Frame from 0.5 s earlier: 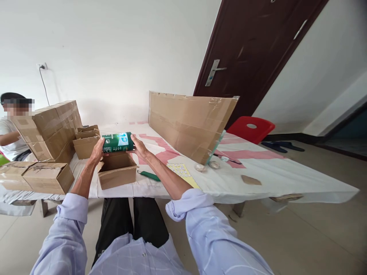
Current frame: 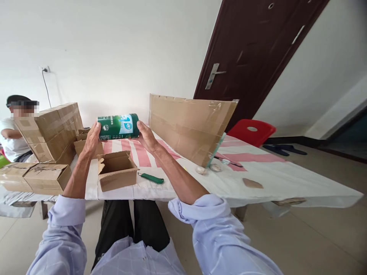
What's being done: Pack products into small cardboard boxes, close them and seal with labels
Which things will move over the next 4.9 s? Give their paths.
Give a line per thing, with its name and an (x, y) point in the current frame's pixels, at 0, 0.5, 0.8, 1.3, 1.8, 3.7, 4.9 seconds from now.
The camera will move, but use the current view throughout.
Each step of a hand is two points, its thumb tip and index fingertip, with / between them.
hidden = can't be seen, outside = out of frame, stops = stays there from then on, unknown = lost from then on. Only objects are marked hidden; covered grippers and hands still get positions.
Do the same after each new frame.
green cylindrical can: (118, 126) (108, 119) (90, 134) (94, 151) (95, 150) hidden hidden
small open cardboard box: (118, 171) (118, 171) (118, 171) (118, 167) (118, 163) hidden (95, 144)
right hand: (137, 120)/(127, 122) (131, 120)/(126, 108) (124, 147)/(128, 138) unknown

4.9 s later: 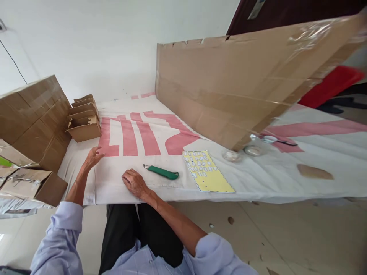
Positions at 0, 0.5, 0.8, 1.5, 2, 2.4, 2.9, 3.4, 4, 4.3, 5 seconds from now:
small cardboard box with torn lid seam: (36, 186) (36, 186) (41, 190) (84, 183) (102, 183) (119, 185) (120, 186) (115, 190) stops
left hand: (106, 154)/(103, 150) (86, 201)/(83, 192) (50, 201)/(31, 192) (67, 193)/(59, 184) (77, 194)/(72, 187) (99, 207)/(92, 191) (105, 212)/(96, 185) (95, 215)/(91, 190) (95, 215)/(89, 185) (95, 207)/(92, 185) (101, 202)/(96, 185)
right hand: (124, 178)/(122, 181) (159, 177)/(159, 172) (160, 176)/(159, 173) (159, 176)/(158, 171) (160, 176)/(159, 172) (161, 176)/(160, 171) (162, 177)/(161, 173) (141, 171)/(140, 167) (129, 177)/(128, 176) (128, 172)/(127, 175) (131, 173)/(129, 176)

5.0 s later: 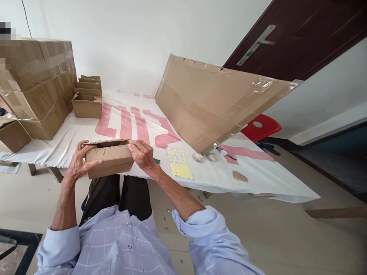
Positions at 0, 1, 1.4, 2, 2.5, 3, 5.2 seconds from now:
small cardboard box with torn lid seam: (109, 158) (109, 153) (108, 147) (102, 149) (105, 148) (107, 148) (102, 149)
left hand: (102, 159)/(97, 149) (123, 153)/(121, 147) (121, 147)/(118, 144) (115, 147)/(115, 140) (113, 144)/(112, 138) (113, 144)/(113, 138) (142, 161)/(147, 149)
right hand: (129, 145)/(126, 148) (130, 144)/(126, 147) (120, 159)/(117, 162) (164, 152)/(162, 155) (206, 152)/(207, 152) (201, 151)/(201, 150) (202, 154)/(205, 154)

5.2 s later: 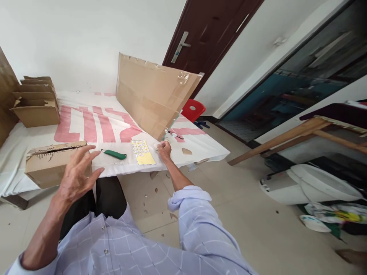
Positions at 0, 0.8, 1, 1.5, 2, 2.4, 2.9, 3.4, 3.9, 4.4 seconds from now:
crumpled ball of clear tape: hidden (116, 148) (116, 146) (117, 141) (120, 163) (116, 168) (110, 173) (107, 174) (108, 173) (112, 174)
left hand: (99, 167)/(101, 154) (115, 163)/(116, 155) (118, 151)/(117, 146) (120, 143)/(117, 137) (124, 172)/(121, 159) (120, 177)/(120, 164) (116, 179)/(117, 170) (116, 176)/(117, 169) (116, 180)/(118, 161) (115, 179)/(117, 157)
right hand: (158, 144)/(161, 144) (136, 151)/(138, 153) (135, 151)/(136, 153) (137, 151)/(139, 154) (132, 159)/(132, 163) (127, 162)/(128, 167) (114, 171)/(117, 172) (111, 170)/(113, 173) (110, 168)/(114, 172) (112, 165)/(114, 165)

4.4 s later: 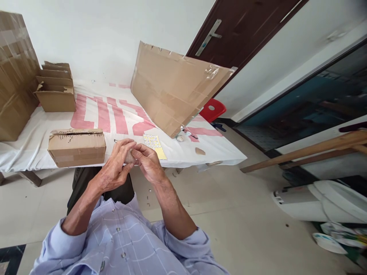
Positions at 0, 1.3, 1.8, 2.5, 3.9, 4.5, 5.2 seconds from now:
crumpled ball of clear tape: (131, 157) (128, 156) (123, 158) (124, 161) (122, 158) (122, 157) (121, 155)
left hand: (133, 163)/(137, 143) (131, 168)/(134, 146) (130, 168)/(131, 154) (132, 168)/(134, 159) (126, 154)/(128, 154) (129, 159)/(131, 158) (128, 154)/(131, 152)
right hand: (131, 149)/(131, 151) (129, 146)/(134, 150) (136, 146)/(130, 148) (132, 155)/(128, 158) (128, 158)/(117, 155) (126, 163)/(121, 157) (126, 157)/(117, 150)

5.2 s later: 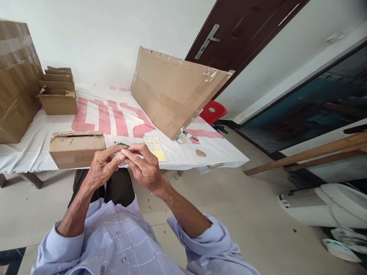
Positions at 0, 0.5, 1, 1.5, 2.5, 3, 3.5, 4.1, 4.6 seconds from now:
crumpled ball of clear tape: (121, 157) (124, 154) (126, 150) (124, 154) (131, 154) (172, 138) (174, 139) (173, 142) (173, 142)
left hand: (127, 155)/(130, 153) (122, 149)/(128, 147) (109, 146)/(116, 134) (120, 146)/(123, 154) (131, 148)/(127, 154) (134, 162)/(133, 155) (128, 168)/(127, 161) (66, 147)/(63, 143) unknown
right hand: (126, 159)/(117, 151) (120, 161)/(122, 144) (127, 154)/(124, 145) (118, 158)/(112, 149) (119, 159)/(119, 148) (169, 138)/(170, 136) (175, 137)/(175, 138) (161, 142)/(160, 140) (102, 156)/(102, 135)

